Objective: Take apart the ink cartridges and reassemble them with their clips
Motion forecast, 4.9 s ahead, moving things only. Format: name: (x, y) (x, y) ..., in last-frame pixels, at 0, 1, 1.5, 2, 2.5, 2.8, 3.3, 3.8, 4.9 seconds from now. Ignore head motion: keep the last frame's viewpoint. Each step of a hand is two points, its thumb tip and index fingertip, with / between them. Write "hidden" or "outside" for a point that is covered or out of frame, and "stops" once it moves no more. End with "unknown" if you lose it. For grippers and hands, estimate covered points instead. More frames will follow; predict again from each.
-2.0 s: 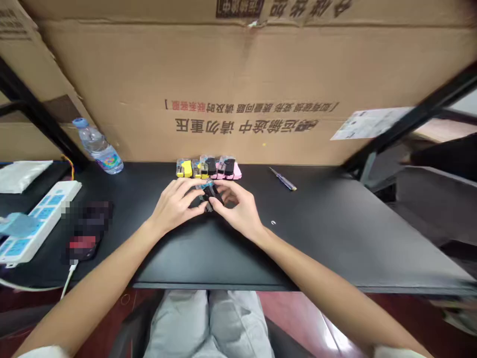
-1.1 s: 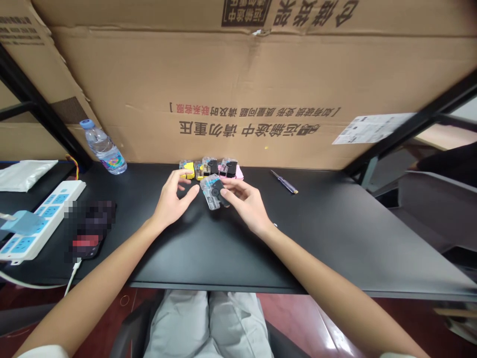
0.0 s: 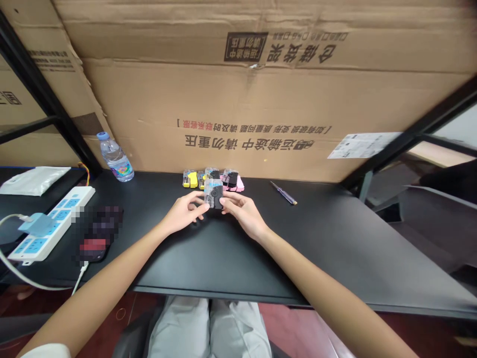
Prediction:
clear ink cartridge with black clip: (214, 194) (194, 178) (195, 175) (196, 179) (198, 177) (198, 178) (197, 178) stops
left hand: (211, 207)/(209, 197) (192, 183)/(188, 175) (185, 181)/(178, 171) (197, 192)/(188, 177) (197, 190)/(188, 176) (196, 191)/(188, 176) (197, 191)/(184, 172) (195, 187)/(181, 171) (191, 193)/(178, 179)
right hand: (219, 199)/(218, 193) (215, 201)/(210, 203) (254, 179)/(249, 180) (241, 186)/(239, 181) (237, 189)/(235, 191) (219, 198)/(215, 189) (238, 186)/(242, 176) (231, 193)/(233, 177) (235, 196)/(235, 187)

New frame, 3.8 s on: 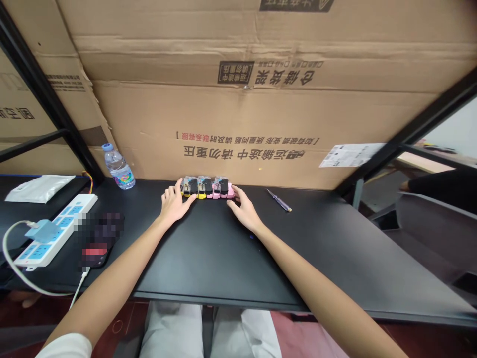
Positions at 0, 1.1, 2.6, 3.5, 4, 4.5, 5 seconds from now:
clear ink cartridge with red port: (217, 184) (217, 184) (219, 186) (204, 201) (206, 206) (203, 209) (202, 208)
black cartridge clip: (224, 186) (224, 186) (226, 188) (215, 204) (219, 208) (218, 213) (217, 216)
small purple screwdriver: (279, 201) (279, 201) (279, 201) (279, 201) (279, 201) (276, 198) (263, 193)
left hand: (193, 195)/(180, 179) (190, 200)/(177, 186) (187, 202)/(180, 182) (206, 204)/(213, 196) (204, 207)/(203, 198) (212, 217)/(210, 208) (212, 218)/(209, 210)
right hand: (228, 200)/(229, 185) (232, 204)/(233, 194) (225, 207)/(221, 198) (223, 213)/(216, 211) (222, 216)/(218, 201) (271, 199)/(280, 198) (256, 192)/(261, 196)

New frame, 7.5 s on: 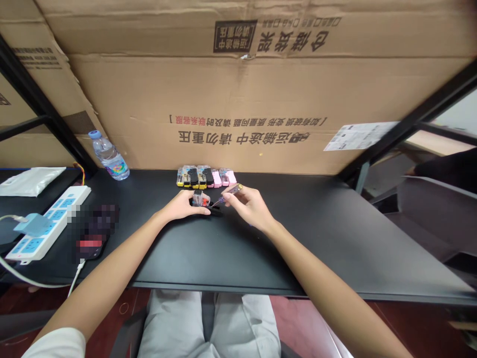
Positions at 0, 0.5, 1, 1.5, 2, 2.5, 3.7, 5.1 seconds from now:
clear ink cartridge with red port: (200, 200) (200, 197) (200, 196) (191, 178) (201, 184) (206, 187) (188, 175) (158, 176)
black cartridge clip: (214, 209) (215, 207) (213, 204) (207, 186) (214, 195) (211, 199) (232, 188) (247, 176)
small purple screwdriver: (227, 196) (226, 195) (228, 196) (225, 196) (224, 194) (224, 197) (243, 190) (212, 198)
left hand: (210, 212)/(208, 203) (211, 209)/(208, 199) (206, 209)/(203, 194) (199, 189)/(192, 173) (207, 194)/(204, 176) (208, 192)/(209, 186) (192, 180)/(189, 171) (174, 184)/(171, 182)
right hand: (223, 194)/(223, 199) (222, 192)/(225, 197) (226, 191)/(228, 198) (218, 199)/(220, 204) (217, 199)/(216, 192) (214, 200)/(215, 201) (234, 188)/(234, 192) (207, 200)/(208, 189)

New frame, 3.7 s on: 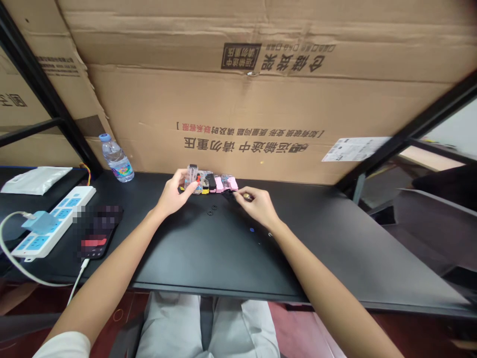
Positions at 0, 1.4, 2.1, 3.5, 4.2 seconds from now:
clear ink cartridge with red port: (193, 179) (161, 179) (136, 181) (142, 179) (142, 179)
black cartridge clip: (234, 194) (249, 183) stops
clear ink cartridge with red port: (205, 178) (205, 178) (205, 178) (194, 190) (199, 201)
black cartridge clip: (211, 181) (211, 181) (211, 181) (208, 197) (207, 213)
small purple screwdriver: (245, 196) (215, 203) (212, 202) (232, 205) (229, 205)
left hand: (197, 184)/(194, 176) (178, 188)/(175, 185) (164, 187)/(164, 182) (196, 183)/(195, 179) (203, 198)/(201, 192)
right hand: (236, 194)/(236, 198) (209, 204)/(210, 194) (207, 204)/(210, 191) (225, 204)/(222, 206) (222, 207)/(221, 205)

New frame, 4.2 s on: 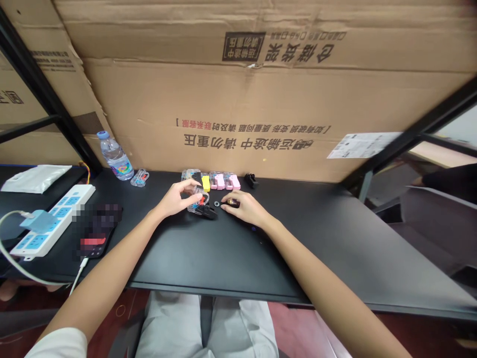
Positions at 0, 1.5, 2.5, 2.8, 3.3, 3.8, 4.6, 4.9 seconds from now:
clear ink cartridge with red port: (199, 200) (203, 202) (204, 202) (203, 202) (203, 201) (194, 186) (204, 185) (209, 190)
black cartridge clip: (208, 212) (218, 215) (218, 215) (217, 212) (215, 208) (211, 193) (216, 196) (217, 201)
small purple screwdriver: (230, 203) (236, 191) (234, 195) (234, 197) (232, 199) (229, 203) (237, 192) (227, 199)
left hand: (203, 197)/(201, 190) (214, 216)/(210, 206) (214, 217)/(213, 205) (213, 215)/(211, 204) (214, 215)/(211, 205) (207, 194)/(201, 183) (209, 193)/(206, 189) (214, 197)/(211, 191)
right hand: (223, 206)/(222, 204) (226, 190)/(227, 198) (221, 192)/(228, 203) (222, 195)/(227, 204) (216, 200)/(222, 208) (216, 204)/(222, 212) (229, 190)/(224, 192) (217, 201)/(219, 201)

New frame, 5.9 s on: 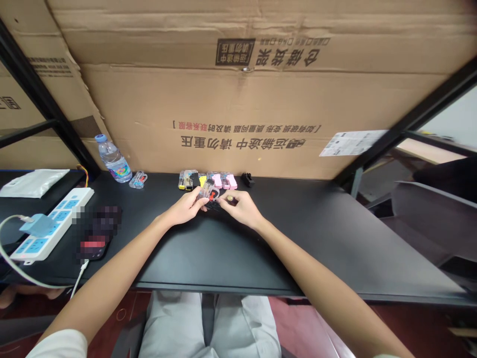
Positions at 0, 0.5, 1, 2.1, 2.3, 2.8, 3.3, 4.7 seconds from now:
clear ink cartridge with black clip: (192, 179) (192, 179) (192, 179) (192, 180) (190, 180) (192, 181) (194, 181) (180, 187)
clear ink cartridge with red port: (209, 193) (198, 187) (164, 180) (155, 180) stops
black cartridge clip: (215, 205) (217, 199) (261, 177) (257, 178) (257, 178) (256, 180) stops
small purple screwdriver: (230, 200) (234, 196) (270, 179) (264, 181) (264, 180) hidden hidden (222, 208)
left hand: (210, 199)/(208, 200) (203, 190)/(201, 190) (168, 180)/(160, 174) (189, 191)/(196, 181) (190, 188)/(195, 183) (189, 190)/(194, 180) (190, 187)/(197, 181) (193, 191)/(183, 185)
right hand: (217, 198)/(218, 205) (222, 194)/(223, 200) (266, 176)/(265, 181) (257, 182)/(258, 180) (257, 182)/(260, 182) (252, 187)/(257, 181) (256, 183)/(260, 175) (211, 214)/(207, 203)

